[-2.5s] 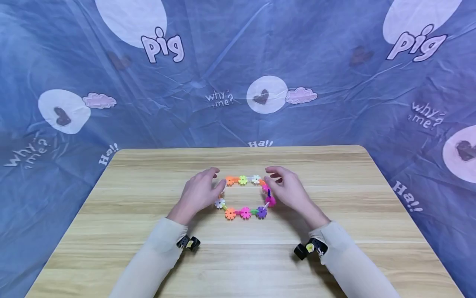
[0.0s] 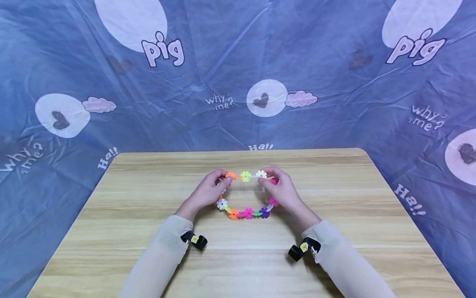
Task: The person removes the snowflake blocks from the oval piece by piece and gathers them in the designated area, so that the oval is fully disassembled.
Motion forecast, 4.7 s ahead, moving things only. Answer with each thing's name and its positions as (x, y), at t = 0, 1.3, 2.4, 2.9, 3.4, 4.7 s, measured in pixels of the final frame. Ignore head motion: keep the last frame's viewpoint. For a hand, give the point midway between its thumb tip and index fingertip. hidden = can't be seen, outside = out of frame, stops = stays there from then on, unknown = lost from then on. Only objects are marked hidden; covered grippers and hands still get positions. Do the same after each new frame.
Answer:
left hand: (236, 180) (239, 177) (248, 179) stops
right hand: (265, 176) (261, 177) (258, 178) (257, 180) stops

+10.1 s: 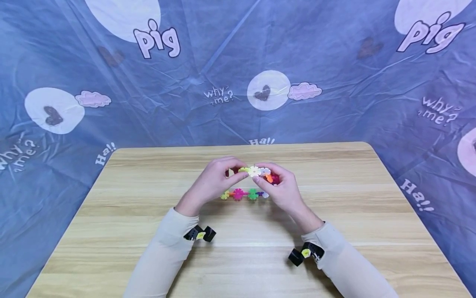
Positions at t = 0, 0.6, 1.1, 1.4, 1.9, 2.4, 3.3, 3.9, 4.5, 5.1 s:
yellow-green snowflake block: (245, 170) (242, 172) (243, 169) (243, 168) (237, 166) (233, 165) (205, 162) (187, 165) (176, 168) (170, 174)
left hand: (253, 174) (250, 178) (252, 172) (253, 172) (246, 169) (241, 168) (209, 163) (189, 165) (176, 168) (169, 173)

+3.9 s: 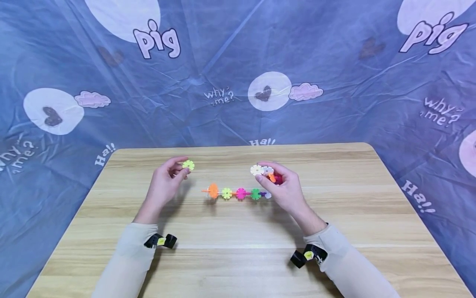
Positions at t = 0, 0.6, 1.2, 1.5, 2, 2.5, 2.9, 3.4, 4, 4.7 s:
yellow-green snowflake block: (188, 166) (177, 168) (171, 174) stops
left hand: (191, 165) (177, 168) (170, 173) (170, 176) (171, 176) (170, 177) (170, 176) (175, 172) (208, 171) (233, 176)

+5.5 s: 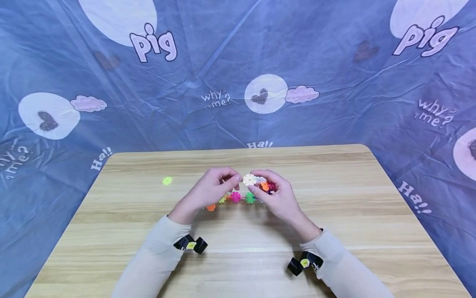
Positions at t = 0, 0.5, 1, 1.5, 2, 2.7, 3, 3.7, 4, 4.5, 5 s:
white snowflake block: (249, 180) (246, 181) (242, 176) (240, 176) (239, 176) (237, 173) (234, 173) (212, 165) (203, 168) (193, 169) (186, 169)
left hand: (246, 182) (245, 184) (242, 180) (247, 180) (246, 178) (243, 176) (239, 174) (215, 163) (206, 165) (193, 169) (186, 170)

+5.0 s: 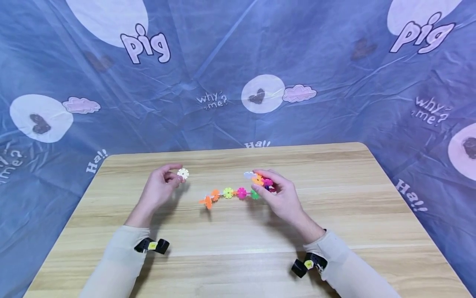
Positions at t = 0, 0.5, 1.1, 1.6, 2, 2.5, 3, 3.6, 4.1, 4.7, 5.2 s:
white snowflake block: (183, 173) (180, 175) (173, 178) (172, 181) (176, 182) stops
left hand: (183, 174) (180, 175) (173, 178) (172, 180) (176, 182) (178, 178) (199, 177) (220, 179) (233, 182) (242, 182) (244, 183)

